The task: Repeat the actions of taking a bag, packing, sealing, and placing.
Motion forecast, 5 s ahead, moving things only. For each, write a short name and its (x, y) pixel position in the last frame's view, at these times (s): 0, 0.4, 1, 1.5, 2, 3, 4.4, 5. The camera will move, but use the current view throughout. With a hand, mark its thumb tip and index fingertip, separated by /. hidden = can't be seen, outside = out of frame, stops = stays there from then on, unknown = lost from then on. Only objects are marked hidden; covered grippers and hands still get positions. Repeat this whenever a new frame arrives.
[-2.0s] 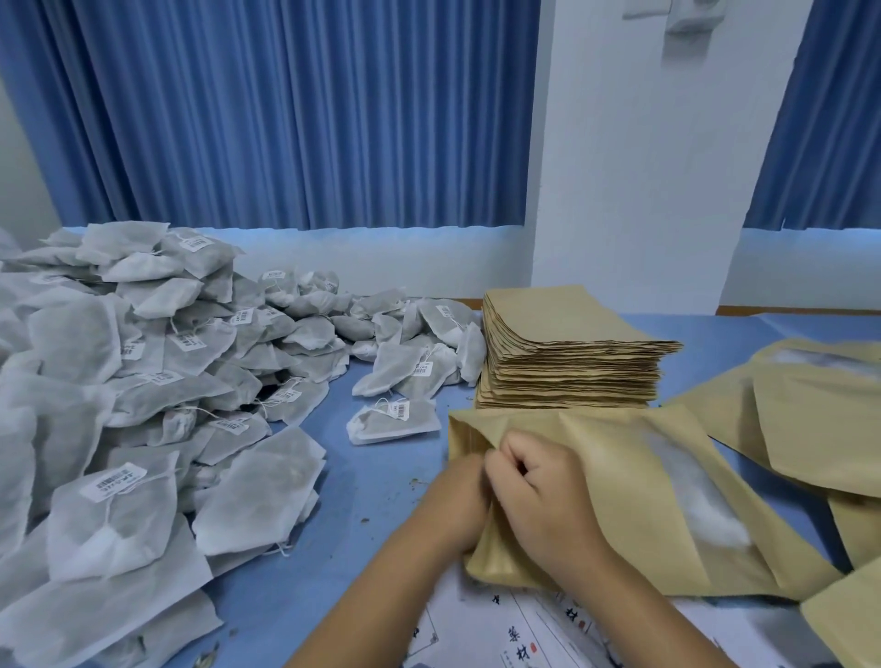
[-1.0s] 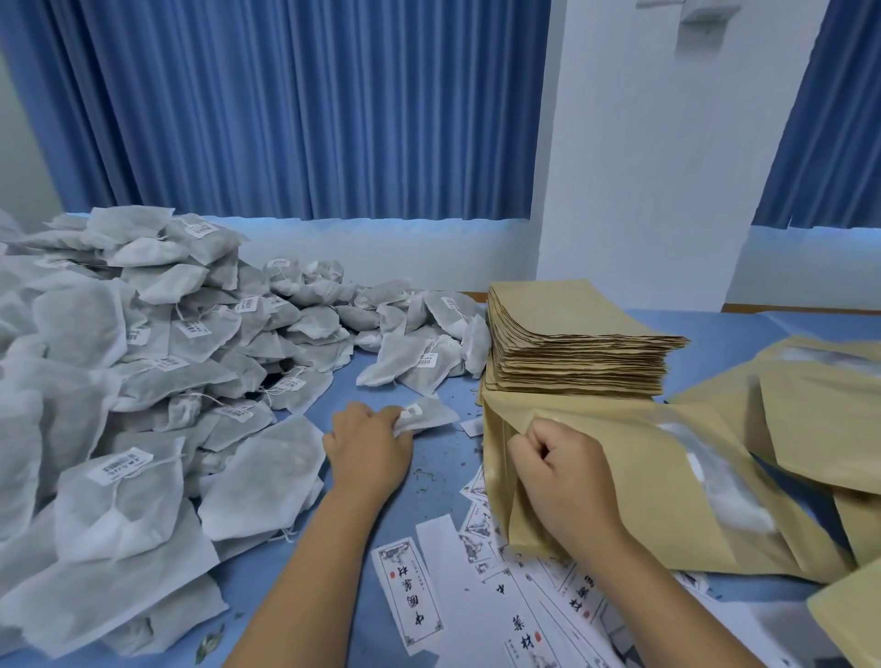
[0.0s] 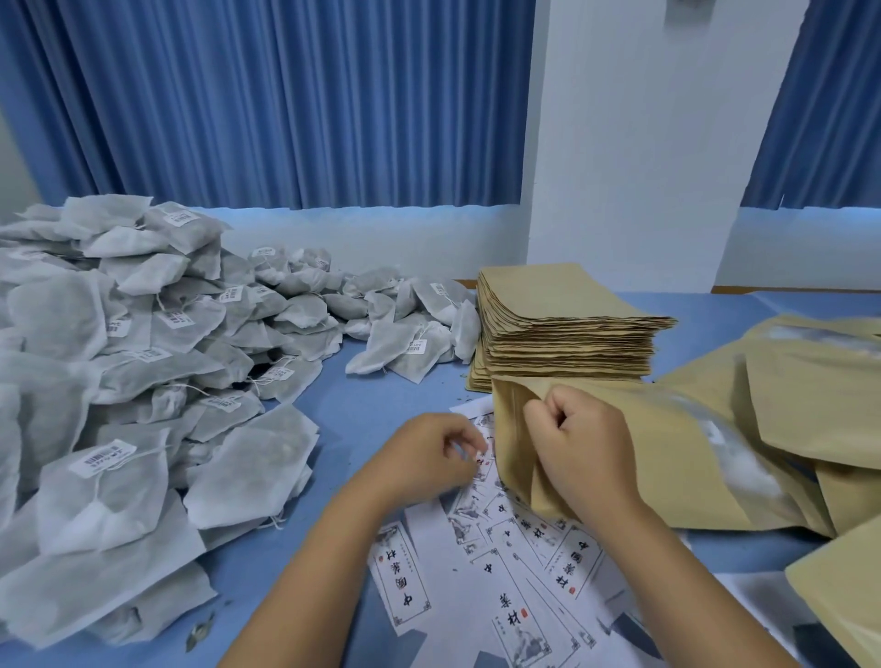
kraft paper pouch with window: (652, 452) (652, 455) (650, 456) (619, 468) (621, 470) (616, 456) (431, 341) (494, 346)
left hand: (476, 461)/(489, 449) (497, 467)/(475, 455) (445, 423)/(437, 439) unknown
right hand: (538, 409)/(564, 434) (534, 414)/(562, 438) (534, 417)/(562, 439) (487, 435)/(515, 455) (487, 438)/(516, 457) (484, 429)/(512, 443) (495, 400)/(487, 445) (526, 405)/(529, 427)

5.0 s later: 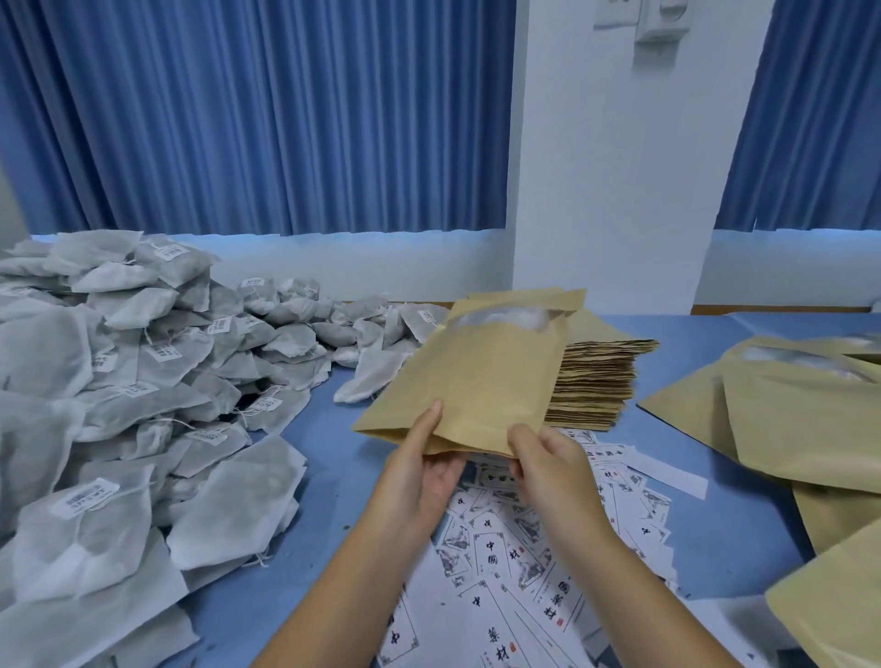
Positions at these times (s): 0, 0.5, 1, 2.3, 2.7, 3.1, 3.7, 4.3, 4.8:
kraft paper pouch with window: (479, 375) (477, 377) (480, 383) (556, 392) (557, 382) (544, 381) (822, 401) stops
kraft paper pouch: (592, 326) (592, 326) (592, 326) (592, 326) (592, 326) (592, 326) (592, 326) (537, 323) (548, 385)
left hand: (445, 406)/(447, 396) (484, 429)/(479, 456) (467, 423)/(472, 442) (466, 426)/(463, 455) (472, 435)/(466, 459) (455, 428)/(456, 452) (456, 435)/(479, 453) (446, 430)/(467, 444) (476, 437)/(479, 419)
right hand: (511, 433)/(513, 456) (500, 439)/(494, 460) (497, 427)/(498, 439) (490, 439)/(496, 465) (493, 432)/(500, 459) (507, 420)/(504, 454) (572, 408)/(577, 375) (543, 356)/(530, 347) (440, 390)/(437, 400)

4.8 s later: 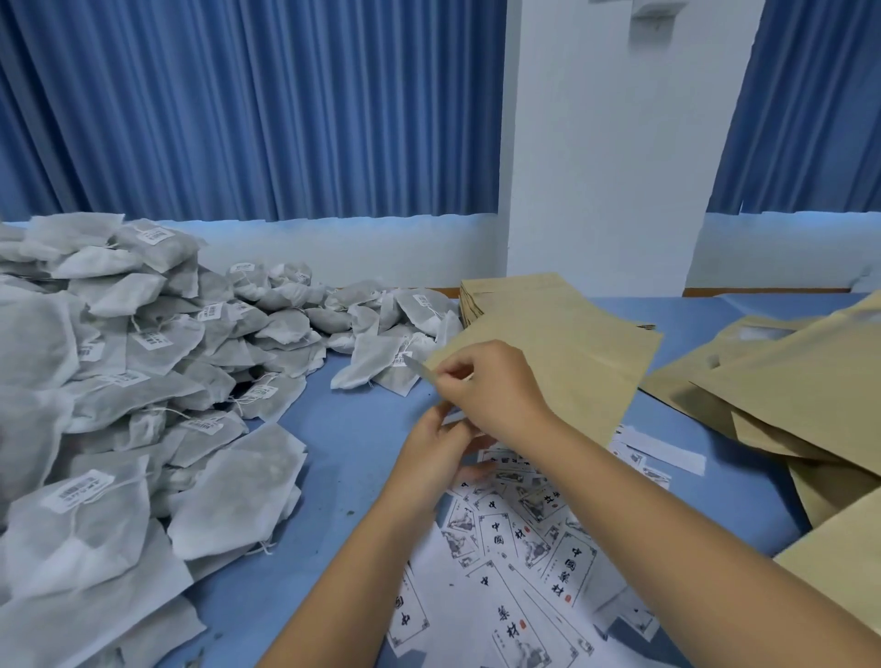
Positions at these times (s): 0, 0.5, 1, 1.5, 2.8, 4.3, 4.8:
kraft paper pouch: (557, 365) (564, 371) (589, 406) (619, 429) (557, 441) (545, 469) (555, 472)
white herb sachet: hidden hidden hidden hidden hidden (241, 524) (213, 540)
left hand: (480, 420)/(482, 402) (474, 410)/(491, 420) (471, 439)/(497, 440) (490, 442)/(511, 446) (325, 442)/(320, 422) (433, 450)/(446, 466) (320, 487)/(317, 469)
right hand: (443, 374)/(439, 383) (484, 417)/(477, 436) (470, 432)/(482, 443) (488, 426)/(502, 464) (427, 432)/(456, 453) (428, 437)/(458, 457) (431, 443)/(461, 461)

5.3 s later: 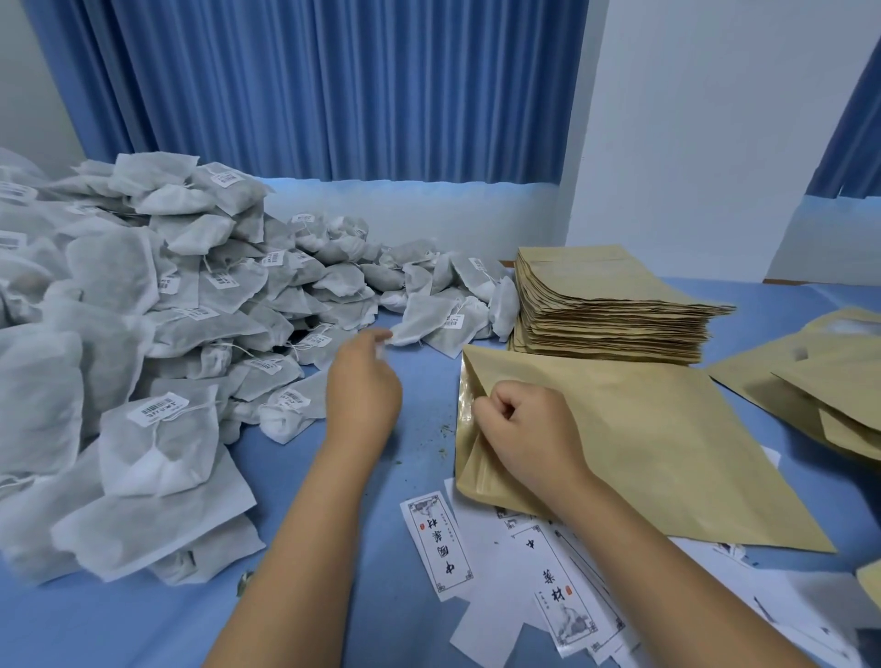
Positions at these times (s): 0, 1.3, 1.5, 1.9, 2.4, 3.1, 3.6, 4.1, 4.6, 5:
white herb sachet with tag: (292, 409) (292, 409) (299, 403) (349, 401) (464, 463) hidden hidden hidden hidden hidden
white herb sachet with tag: (263, 375) (263, 375) (263, 375) (263, 375) (263, 375) (263, 375) (264, 371) (312, 373) (471, 410) hidden
left hand: (369, 363)/(384, 330) (412, 389)/(418, 379) (363, 416)/(351, 393) (357, 404)/(350, 394) (476, 420)/(489, 433) (408, 381)/(412, 362) (312, 400)/(276, 372) (294, 394)/(284, 380) (475, 420)/(470, 409) (489, 427)/(492, 448)
right hand: (485, 404)/(517, 426) (474, 405)/(506, 428) (474, 410)/(504, 433) (478, 407)/(506, 431) (487, 391)/(514, 417) (489, 393)/(515, 420) (481, 403)/(507, 428) (483, 405)/(507, 429) (494, 380)/(518, 413) (471, 392)/(500, 419)

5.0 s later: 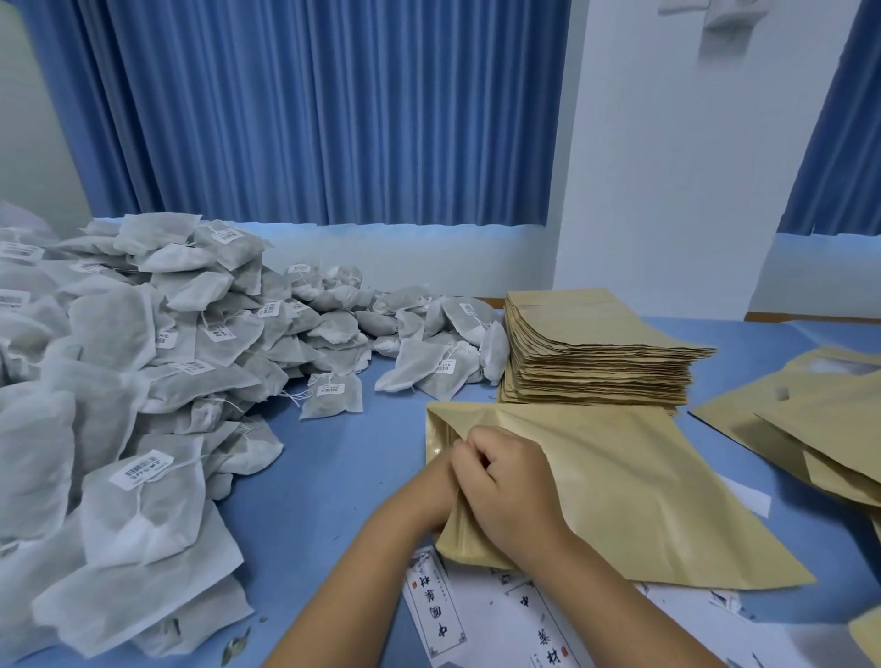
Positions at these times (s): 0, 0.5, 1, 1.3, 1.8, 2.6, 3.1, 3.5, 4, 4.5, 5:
kraft paper pouch: (606, 492) (615, 490) (618, 492) (620, 491) (645, 496) (657, 485) (662, 486) (650, 488) (622, 493) (641, 488) (621, 483)
white herb sachet: (248, 448) (235, 447) (241, 437) (314, 433) (474, 468) hidden hidden hidden hidden hidden hidden
white paper label: (465, 581) (465, 581) (465, 581) (465, 581) (465, 581) (471, 571) (455, 447) (479, 451) hidden hidden hidden
left hand: (481, 477)/(484, 500) (312, 457)/(291, 433) (293, 459)/(271, 442) (323, 439)/(291, 434) (488, 466)/(499, 458) (479, 561)/(465, 508) (436, 427)/(430, 427) (469, 442)/(465, 433) (495, 468)/(488, 474) (475, 444)/(461, 442) (470, 401)/(502, 427)
right hand: (461, 444)/(489, 473) (466, 449)/(493, 480) (465, 450)/(492, 479) (469, 446)/(497, 475) (500, 423)/(523, 454) (517, 428)/(544, 456) (517, 427)/(542, 454) (498, 431)/(526, 458) (474, 447)/(501, 471) (505, 428)/(532, 452) (488, 431)/(481, 426)

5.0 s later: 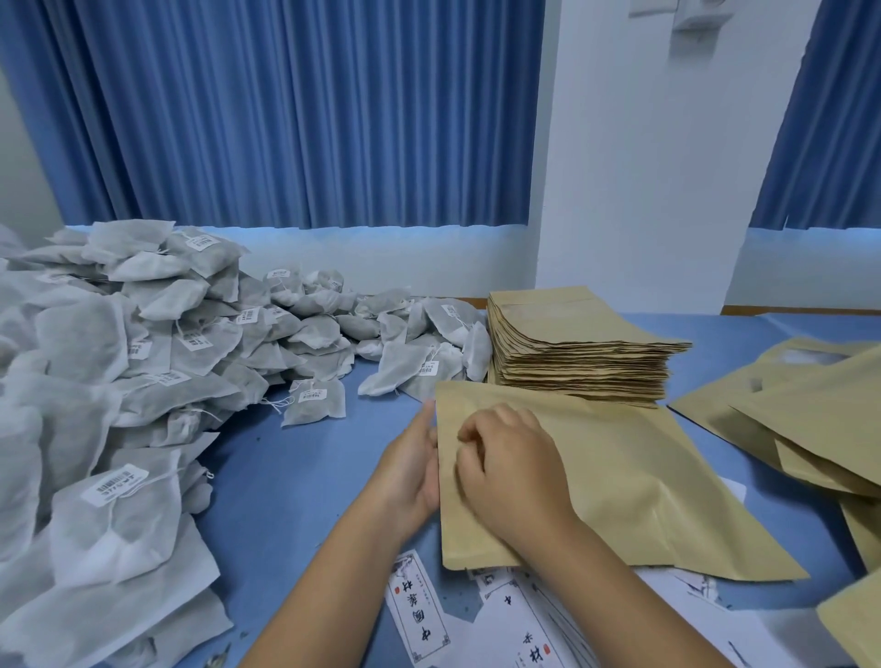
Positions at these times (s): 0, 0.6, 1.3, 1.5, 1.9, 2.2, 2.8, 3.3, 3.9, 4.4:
kraft paper pouch: (599, 479) (435, 349) (398, 404) (397, 411) (407, 407) (424, 407) (453, 401) (463, 397) (475, 392) (609, 284)
left hand: (450, 403)/(482, 428) (366, 383)/(379, 372) (409, 408)/(407, 406) (474, 426)/(475, 458) (453, 423)/(468, 438) (454, 422)/(473, 437) (459, 419)/(471, 452) (452, 421)/(474, 455) (443, 418)/(479, 416) (499, 415)/(528, 448)
right hand: (468, 432)/(461, 427) (451, 425)/(479, 398) (483, 427)/(481, 441) (471, 432)/(468, 454) (479, 421)/(483, 437) (487, 413)/(481, 415) (476, 414)/(480, 429) (467, 426)/(485, 454) (493, 390)/(489, 404) (618, 334)/(593, 350)

